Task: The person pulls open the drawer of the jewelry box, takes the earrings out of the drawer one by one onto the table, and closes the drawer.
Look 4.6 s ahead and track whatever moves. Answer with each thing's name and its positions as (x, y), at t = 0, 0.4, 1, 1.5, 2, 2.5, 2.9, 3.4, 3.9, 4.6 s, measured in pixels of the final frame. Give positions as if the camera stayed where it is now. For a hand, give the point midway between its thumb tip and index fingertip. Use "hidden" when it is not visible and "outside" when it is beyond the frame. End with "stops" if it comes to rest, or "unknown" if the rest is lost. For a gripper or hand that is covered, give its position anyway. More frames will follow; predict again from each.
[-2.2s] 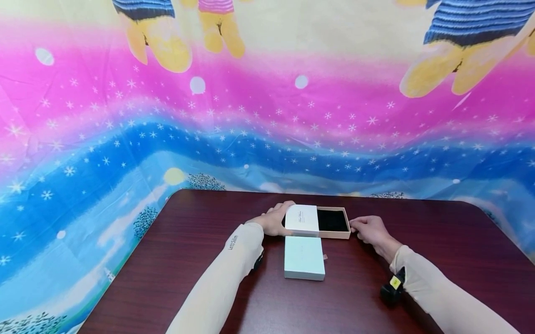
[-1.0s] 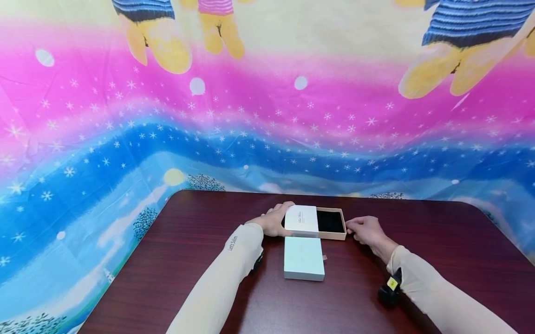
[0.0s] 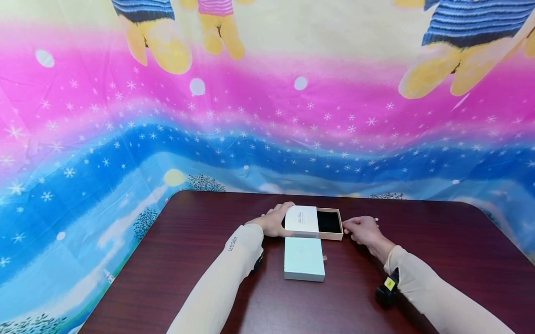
right hand: (346, 226) (345, 226) (344, 226) (343, 226) (342, 225) (340, 226) (339, 226) (337, 225) (335, 225) (331, 225)

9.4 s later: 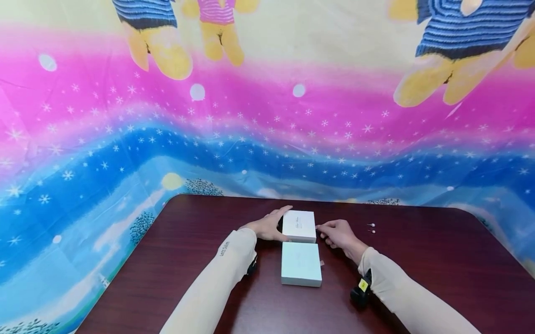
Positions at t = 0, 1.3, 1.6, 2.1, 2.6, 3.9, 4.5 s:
left hand: (294, 223) (291, 220) (289, 219) (284, 219) (281, 223) (280, 232) (285, 237)
right hand: (320, 230) (329, 228) (331, 228) (331, 229) (330, 231) (332, 241) (332, 248)

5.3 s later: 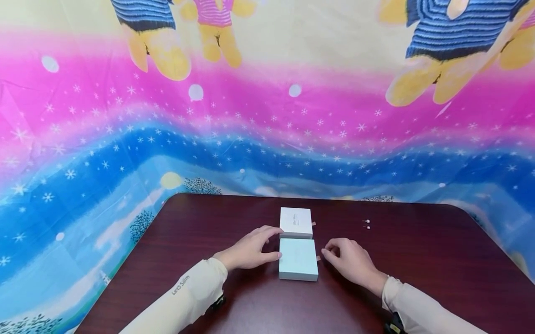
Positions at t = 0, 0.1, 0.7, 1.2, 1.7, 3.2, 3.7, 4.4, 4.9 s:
left hand: (285, 244) (285, 244) (290, 254) (291, 257) stops
right hand: (326, 253) (326, 254) (323, 258) (322, 259) (320, 261) stops

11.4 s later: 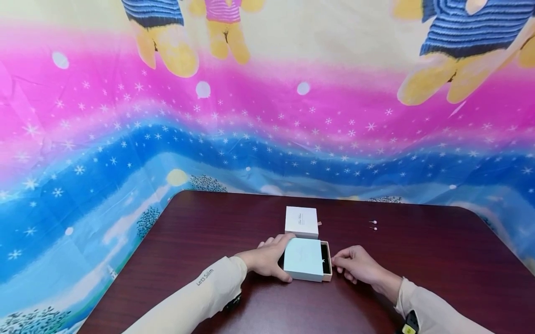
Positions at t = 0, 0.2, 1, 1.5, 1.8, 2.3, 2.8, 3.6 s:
right hand: (334, 265) (335, 265) (336, 265) (338, 265) (340, 265) (342, 265) (344, 266) (347, 265)

